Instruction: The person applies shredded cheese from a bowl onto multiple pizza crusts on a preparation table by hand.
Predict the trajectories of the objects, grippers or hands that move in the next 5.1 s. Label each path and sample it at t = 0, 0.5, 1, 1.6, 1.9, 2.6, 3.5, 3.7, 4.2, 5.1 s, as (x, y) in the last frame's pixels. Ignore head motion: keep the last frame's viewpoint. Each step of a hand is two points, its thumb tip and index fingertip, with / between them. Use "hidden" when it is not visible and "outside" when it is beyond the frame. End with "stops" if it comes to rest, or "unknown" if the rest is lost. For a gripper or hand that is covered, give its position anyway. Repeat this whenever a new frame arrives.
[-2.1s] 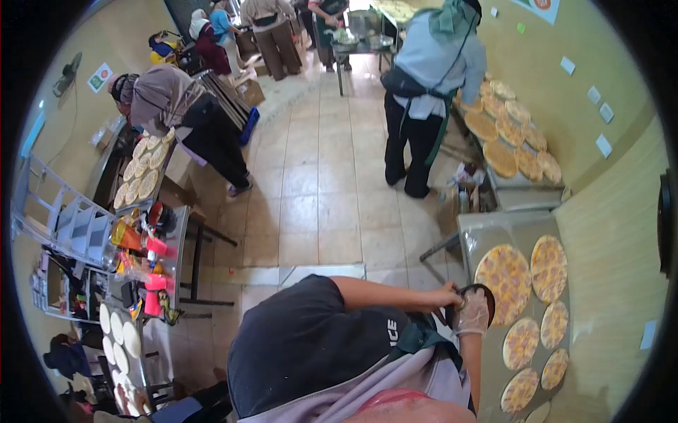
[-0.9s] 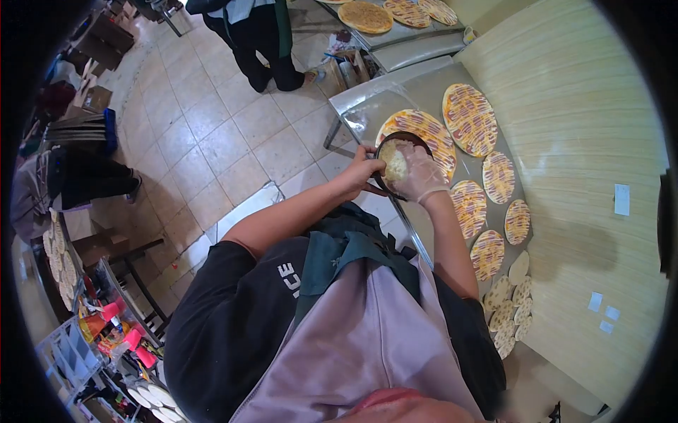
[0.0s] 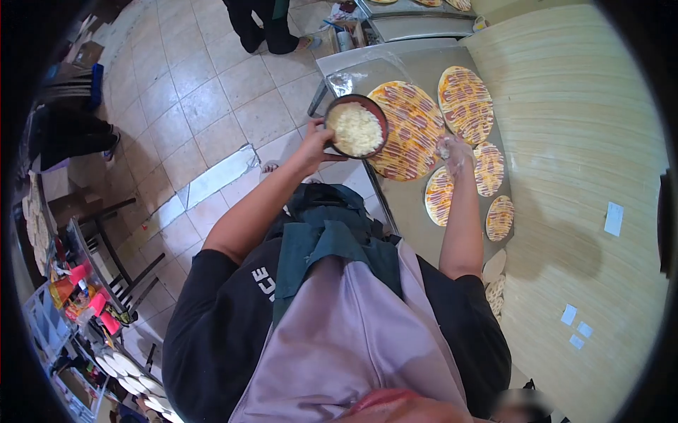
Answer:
black and red bowl of shredded cheese: (356, 127) (262, 151) (255, 154) (251, 160) (256, 163) (295, 157) (368, 155) (363, 152) (305, 142) (254, 125)
left hand: (337, 137)/(327, 122) (247, 171)/(244, 158) (242, 177)/(235, 163) (240, 184)/(232, 171) (244, 187)/(236, 173) (279, 176)/(268, 159) (351, 167)/(339, 146) (346, 163)/(334, 144) (285, 156)/(281, 144) (231, 138)/(231, 125)
right hand: (442, 140)/(440, 135) (443, 117)/(442, 114) (423, 88)/(425, 89) (381, 93)/(380, 91) (372, 112)/(368, 109) (396, 167)/(395, 165) (390, 148)/(387, 143) (429, 133)/(428, 128) (433, 151)/(437, 153) (389, 149)/(391, 150)

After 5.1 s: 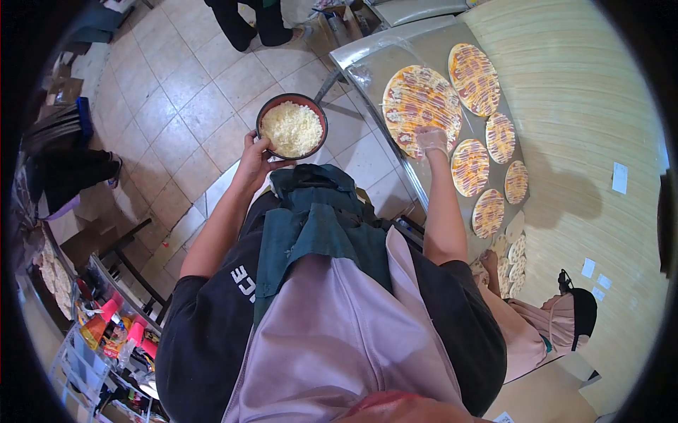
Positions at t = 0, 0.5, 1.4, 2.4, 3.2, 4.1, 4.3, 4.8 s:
black and red bowl of shredded cheese: (291, 127) (281, 121) (369, 121) (334, 97) (312, 99) (304, 108) (292, 112) (294, 111)
left hand: (273, 143)/(264, 129) (259, 132)/(255, 123) (352, 126)/(343, 109) (312, 103)/(305, 93) (293, 110)/(283, 100) (285, 120)/(275, 109) (274, 125)/(265, 115) (273, 124)/(265, 112)
right hand: (416, 132)/(417, 132) (418, 85)/(419, 85) (354, 125)/(360, 104) (446, 98)/(447, 94) (460, 109)/(459, 108) (440, 120)/(439, 117) (423, 114)/(425, 115) (431, 88)/(430, 87)

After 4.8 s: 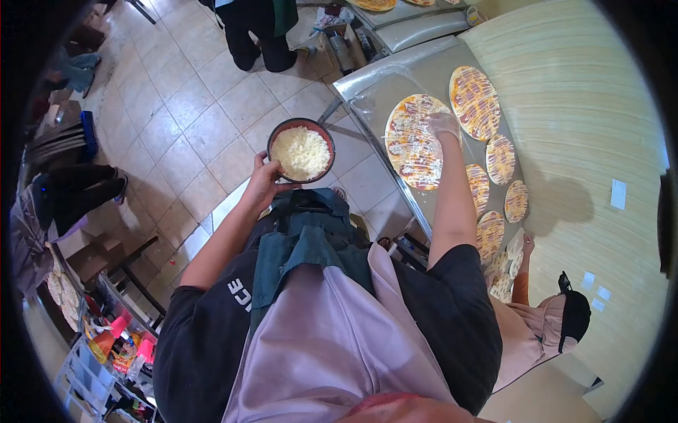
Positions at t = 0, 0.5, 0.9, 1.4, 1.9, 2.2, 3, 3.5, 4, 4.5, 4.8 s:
black and red bowl of shredded cheese: (301, 151) (366, 158) (382, 155) (324, 147) (325, 150) (332, 147) (316, 154) (355, 148) (419, 153) (454, 127) (430, 118)
left hand: (281, 167)/(272, 151) (344, 166)/(337, 144) (363, 161)/(353, 140) (306, 160)/(295, 145) (307, 162)/(295, 148) (313, 158)/(302, 142) (296, 165)/(287, 149) (336, 156)/(327, 137) (402, 155)/(393, 135) (446, 131)/(432, 118) (419, 123)/(404, 110)
right hand: (433, 119)/(432, 117) (353, 172)/(354, 155) (427, 144)/(428, 139) (448, 119)/(450, 117) (458, 154)/(457, 151) (459, 143)/(459, 141) (417, 151)/(416, 149) (354, 151)/(355, 130) (410, 164)/(412, 155) (482, 123)/(482, 118) (464, 99)/(462, 96)

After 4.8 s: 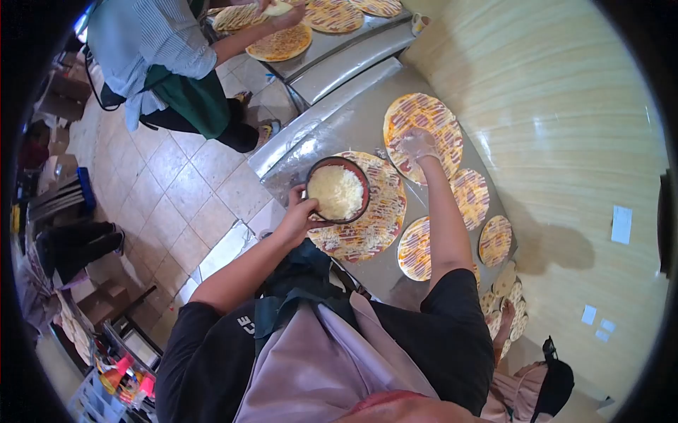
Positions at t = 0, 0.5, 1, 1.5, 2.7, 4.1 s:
black and red bowl of shredded cheese: (337, 190) (296, 205) (309, 203) (352, 193) (356, 188) (362, 198)
left hand: (317, 204)/(308, 186) (279, 225)/(269, 209) (290, 223)/(281, 203) (330, 207)/(320, 185) (337, 202)/(328, 184) (343, 210)/(335, 189)
right hand: (403, 140)/(402, 136) (413, 95)/(414, 95) (456, 118)/(459, 123) (395, 180)/(396, 167) (416, 119)/(418, 114) (385, 183)/(382, 169)

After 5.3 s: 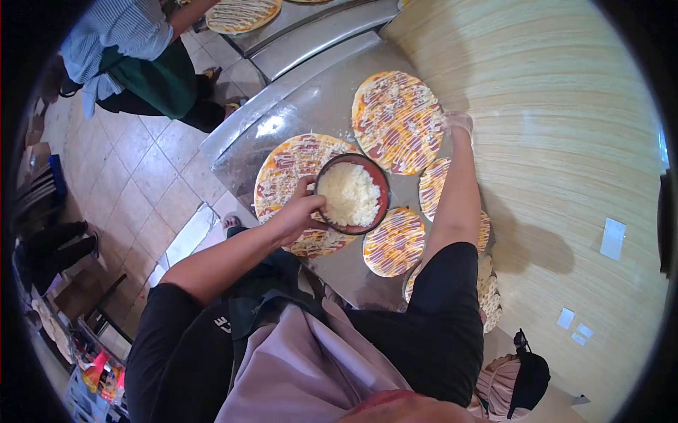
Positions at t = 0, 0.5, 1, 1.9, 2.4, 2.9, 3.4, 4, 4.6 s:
black and red bowl of shredded cheese: (352, 194) (304, 208) (290, 222) (363, 183) (343, 186) (315, 198) (318, 194) (316, 192) (336, 213)
left hand: (324, 205)/(321, 181) (275, 226)/(274, 194) (261, 237)/(259, 207) (344, 194)/(332, 171) (320, 202)/(310, 178) (293, 216)/(284, 192) (296, 211)/(286, 188) (294, 211)/(284, 187) (311, 226)/(307, 197)
right hand: (445, 113)/(445, 114) (425, 153)/(427, 153) (409, 126)/(409, 121) (380, 175)/(379, 168) (416, 133)/(417, 129) (427, 91)/(427, 93) (428, 92)/(432, 95) (435, 113)/(439, 111) (325, 238)/(323, 216)

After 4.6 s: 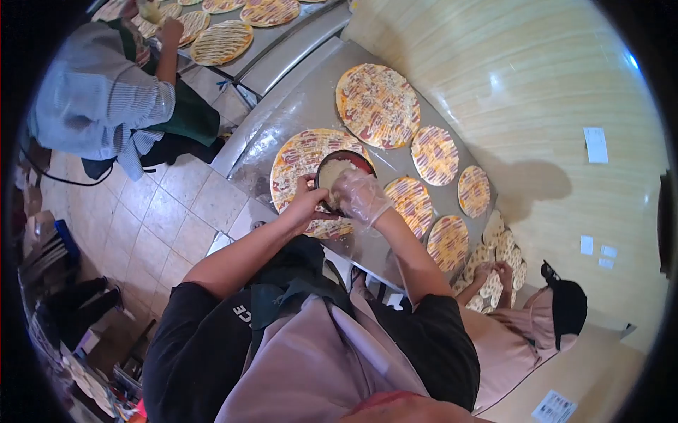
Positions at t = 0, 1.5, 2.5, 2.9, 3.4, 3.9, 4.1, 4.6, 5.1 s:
black and red bowl of shredded cheese: (345, 182) (274, 170) (292, 176) (299, 172) (295, 179) (318, 188) (328, 209) (372, 228) (367, 220)
left hand: (328, 195)/(318, 176) (258, 188)/(250, 174) (274, 193)/(266, 176) (280, 189)/(271, 171) (276, 196)/(269, 177) (298, 203)/(291, 182) (307, 219)/(301, 197) (357, 237)/(349, 215) (352, 233)/(342, 213)
right hand: (342, 205)/(335, 187) (393, 72)/(394, 71) (426, 99)/(425, 100) (428, 116)/(427, 117) (397, 133)/(397, 131) (303, 203)/(303, 182) (322, 226)/(322, 209) (378, 234)/(378, 225) (431, 210)/(431, 206)

